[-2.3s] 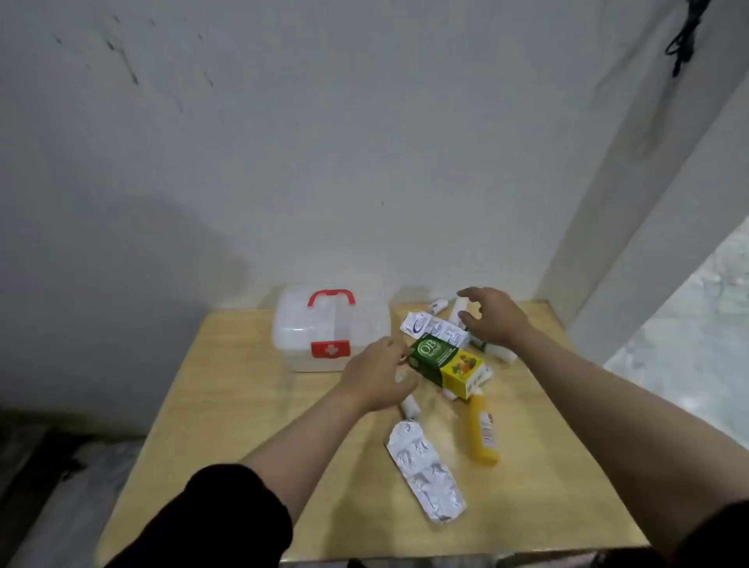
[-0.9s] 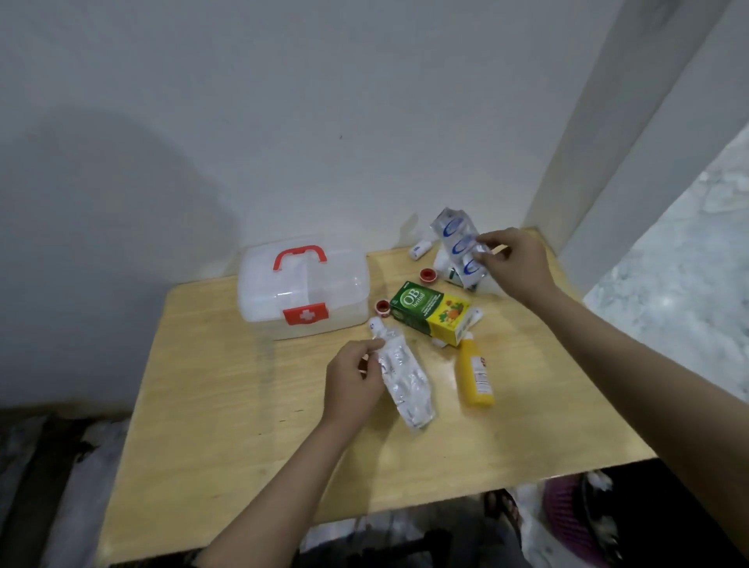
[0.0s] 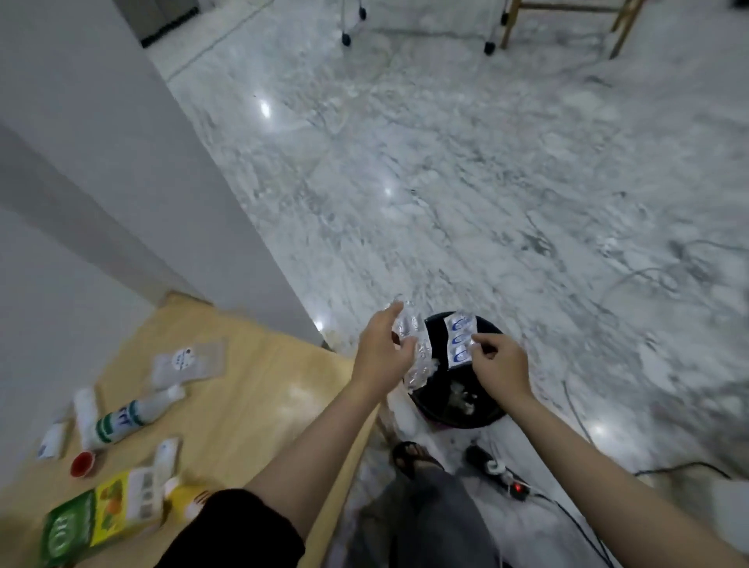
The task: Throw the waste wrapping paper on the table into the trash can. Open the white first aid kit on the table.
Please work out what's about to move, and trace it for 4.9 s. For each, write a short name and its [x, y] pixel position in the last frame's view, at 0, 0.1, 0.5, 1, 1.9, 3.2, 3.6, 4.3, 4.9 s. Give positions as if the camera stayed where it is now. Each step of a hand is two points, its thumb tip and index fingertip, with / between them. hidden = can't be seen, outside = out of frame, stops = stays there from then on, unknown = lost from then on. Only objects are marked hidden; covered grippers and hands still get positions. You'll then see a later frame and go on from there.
silver foil pill strip: [414, 347] [441, 340] [481, 344] hidden hidden hidden hidden hidden hidden
blue and white pill strip: [460, 340] [480, 340] [501, 366] hidden hidden hidden hidden hidden hidden
left hand: [414, 335]/[400, 301] [439, 330]/[429, 301] [471, 348]/[454, 322] [382, 351]/[364, 311] outside outside outside outside outside
right hand: [472, 345]/[470, 338] [492, 349]/[488, 345] [514, 359]/[518, 349] [403, 338]/[404, 318] outside outside outside outside outside

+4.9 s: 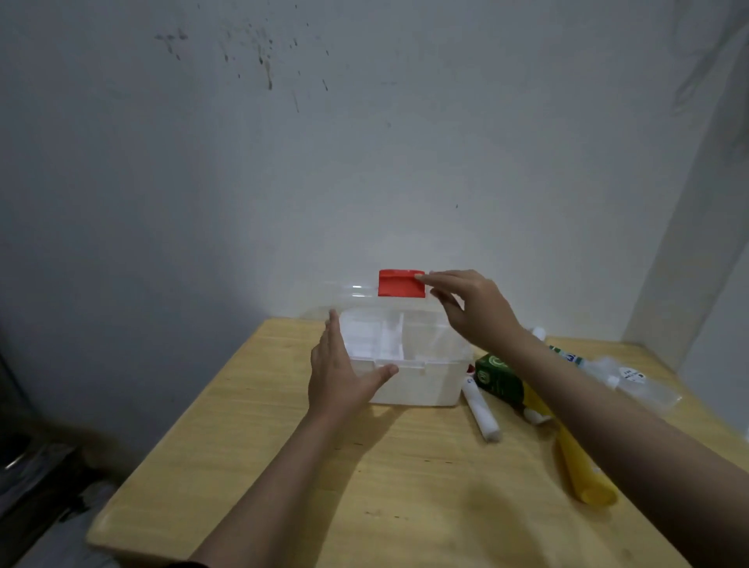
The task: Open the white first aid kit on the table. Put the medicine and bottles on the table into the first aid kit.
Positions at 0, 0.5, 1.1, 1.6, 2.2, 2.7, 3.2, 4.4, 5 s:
white first aid kit with red handle: [398, 345] [395, 321] stops
green and yellow medicine box: [507, 382] [507, 382] [507, 382] [518, 375] [436, 319] [414, 332] [408, 333] stops
clear bottle with green and blue label: [576, 362] [576, 362] [576, 362] [576, 362] [576, 362] [576, 362] [576, 362] [571, 355] [436, 323]
left hand: [397, 364]/[329, 306] [383, 336]/[339, 305] [382, 336]/[340, 309] [383, 337]/[348, 318] [380, 335]/[349, 319] [381, 335]/[342, 313] stops
right hand: [435, 292]/[419, 274] [429, 240]/[424, 221] [482, 291]/[471, 279] [528, 384]/[525, 353] [446, 311]/[444, 298] [409, 336]/[417, 319] [404, 335]/[410, 325] [595, 355]/[597, 349] [442, 303]/[439, 296]

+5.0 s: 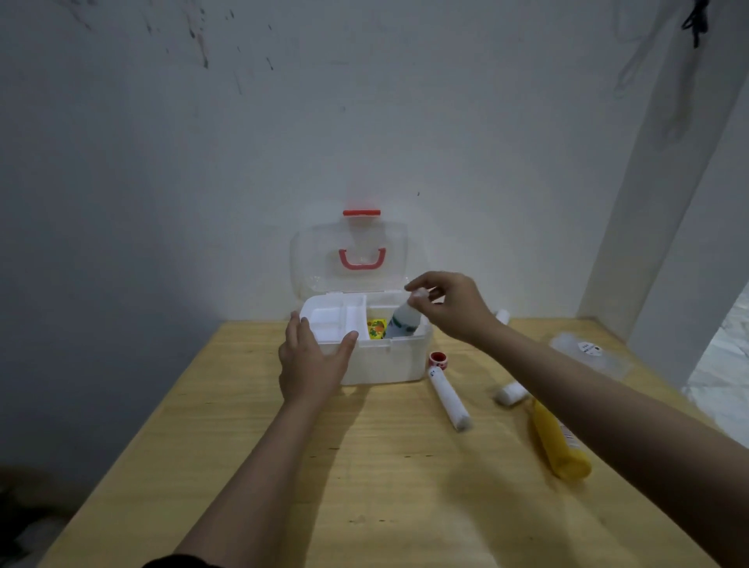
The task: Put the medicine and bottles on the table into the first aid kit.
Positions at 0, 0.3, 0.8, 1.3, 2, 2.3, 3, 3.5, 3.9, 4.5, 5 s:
clear bottle with green and blue label: [406, 316] [390, 325] stops
flat clear plastic case: [590, 355] [590, 355] [590, 355] [587, 352] [476, 283] [406, 303] [393, 309] hidden hidden hidden hidden
yellow bottle with white cap: [559, 440] [559, 440] [559, 440] [559, 440] [559, 440] [559, 440] [559, 440] [559, 440] [559, 440] [526, 392] [414, 292]
right hand: [412, 296]/[407, 288] [387, 322]/[387, 309] [527, 342]/[527, 332] [589, 364]/[602, 357] [487, 295]/[495, 279] [415, 305]/[420, 289] [389, 328]/[385, 318] [404, 297]/[403, 290] [508, 360]/[509, 347] [499, 371]/[513, 326] [402, 286]/[422, 252]

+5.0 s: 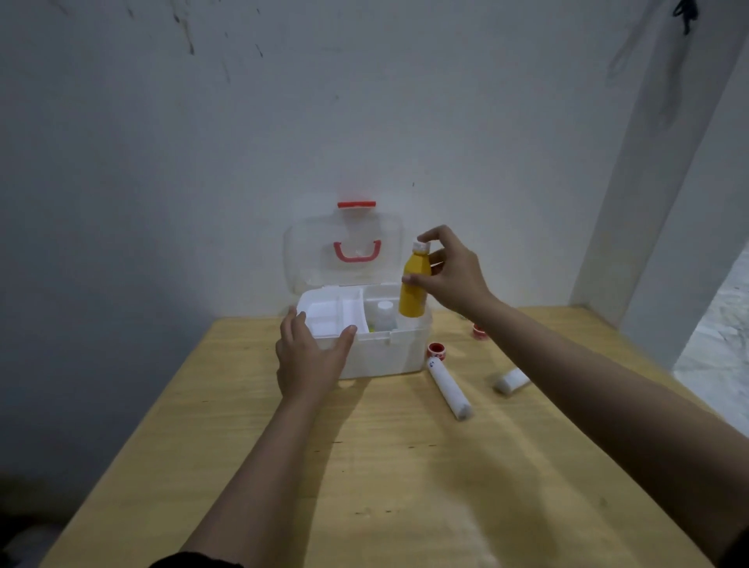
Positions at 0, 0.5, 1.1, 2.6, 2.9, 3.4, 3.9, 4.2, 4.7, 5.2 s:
yellow bottle with white cap: [414, 282] [411, 317] stops
long white bandage roll: [449, 389] [449, 389] [449, 389] [491, 358] [486, 351] [432, 283] [407, 289] stops
white bandage roll: [513, 381] [513, 381] [513, 381] [507, 349] [495, 337] [414, 278] [396, 292] stops
left hand: [351, 328]/[301, 311] [351, 327]/[300, 310] [350, 327]/[302, 310] [351, 326]/[304, 310] [351, 327]/[304, 308] [347, 326]/[308, 297] stops
right hand: [401, 277]/[420, 243] [405, 317]/[411, 301] [442, 363]/[449, 356] [498, 372]/[503, 367] [499, 364]/[496, 350] [441, 285]/[427, 278] [417, 290]/[399, 285] [412, 294]/[398, 287] [409, 298]/[395, 284] [411, 290]/[406, 278]

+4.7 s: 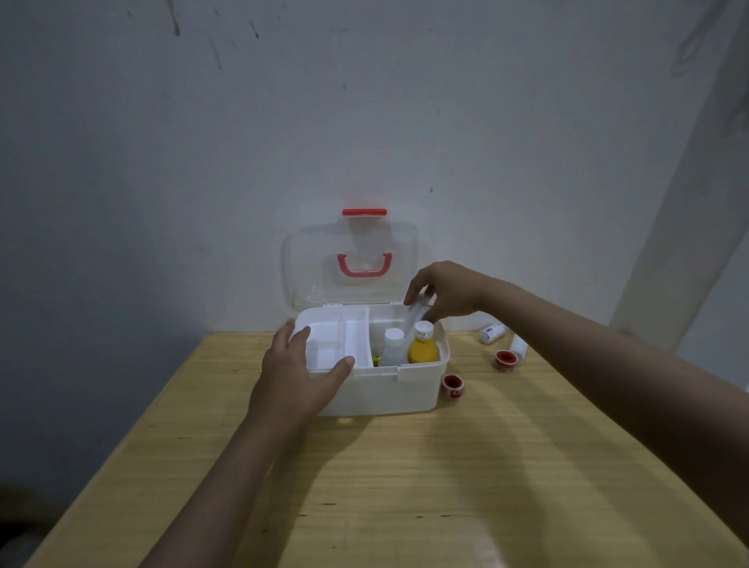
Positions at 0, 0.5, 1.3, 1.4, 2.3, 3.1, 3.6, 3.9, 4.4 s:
medium white bandage roll: [518, 347] [518, 347] [528, 342] [533, 339] [349, 345] [353, 338] stops
short white bandage roll: [493, 333] [493, 333] [493, 333] [493, 333] [493, 333] [492, 333] [492, 327] [462, 289] [323, 343]
left hand: [349, 356]/[307, 322] [348, 357]/[307, 322] [347, 357]/[306, 321] [347, 358]/[306, 322] [353, 366]/[298, 315] [353, 367]/[299, 316] [352, 366]/[299, 314] [355, 366]/[303, 316] [355, 365]/[292, 312]
right hand: [423, 322]/[407, 305] [426, 314]/[420, 299] [523, 342]/[526, 333] [527, 335]/[532, 326] [337, 330]/[355, 335] [502, 336]/[492, 322] [487, 335]/[492, 326] [464, 296]/[464, 282] [332, 339]/[328, 324]

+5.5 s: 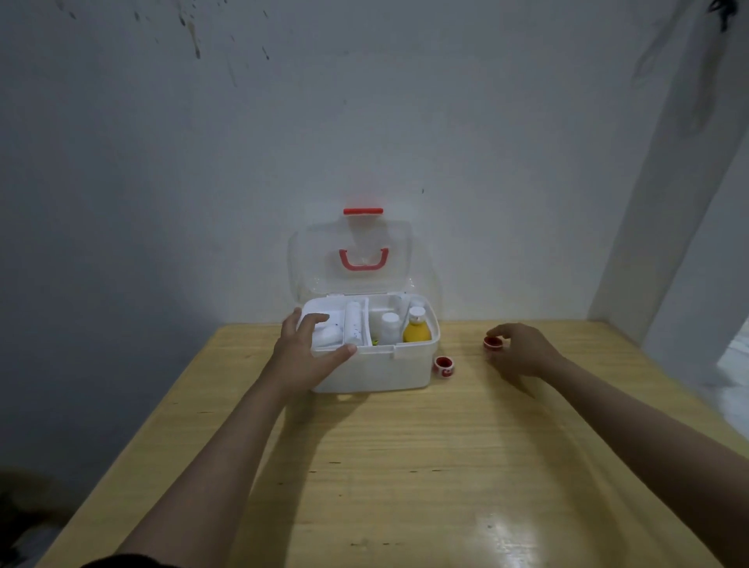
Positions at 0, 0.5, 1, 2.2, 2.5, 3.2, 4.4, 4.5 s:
red and white tape roll: [494, 344] [461, 356] [466, 364] [469, 372] [469, 376] [467, 384] [390, 295] [363, 297]
red and white tape roll: [444, 365] [444, 365] [446, 364] [450, 369] [449, 370] [455, 369] [377, 278] [354, 280]
left hand: [353, 346]/[327, 314] [352, 345]/[321, 305] [352, 345]/[320, 305] [353, 345]/[318, 306] [352, 345]/[318, 307] [352, 345]/[318, 306] [356, 345]/[308, 300] [356, 345]/[303, 299]
right hand: [487, 353]/[488, 335] [444, 371]/[449, 345] [441, 378]/[444, 361] [446, 381]/[446, 366] [444, 390]/[451, 347] [465, 376]/[459, 372] [388, 285]/[382, 277] [359, 287]/[358, 280]

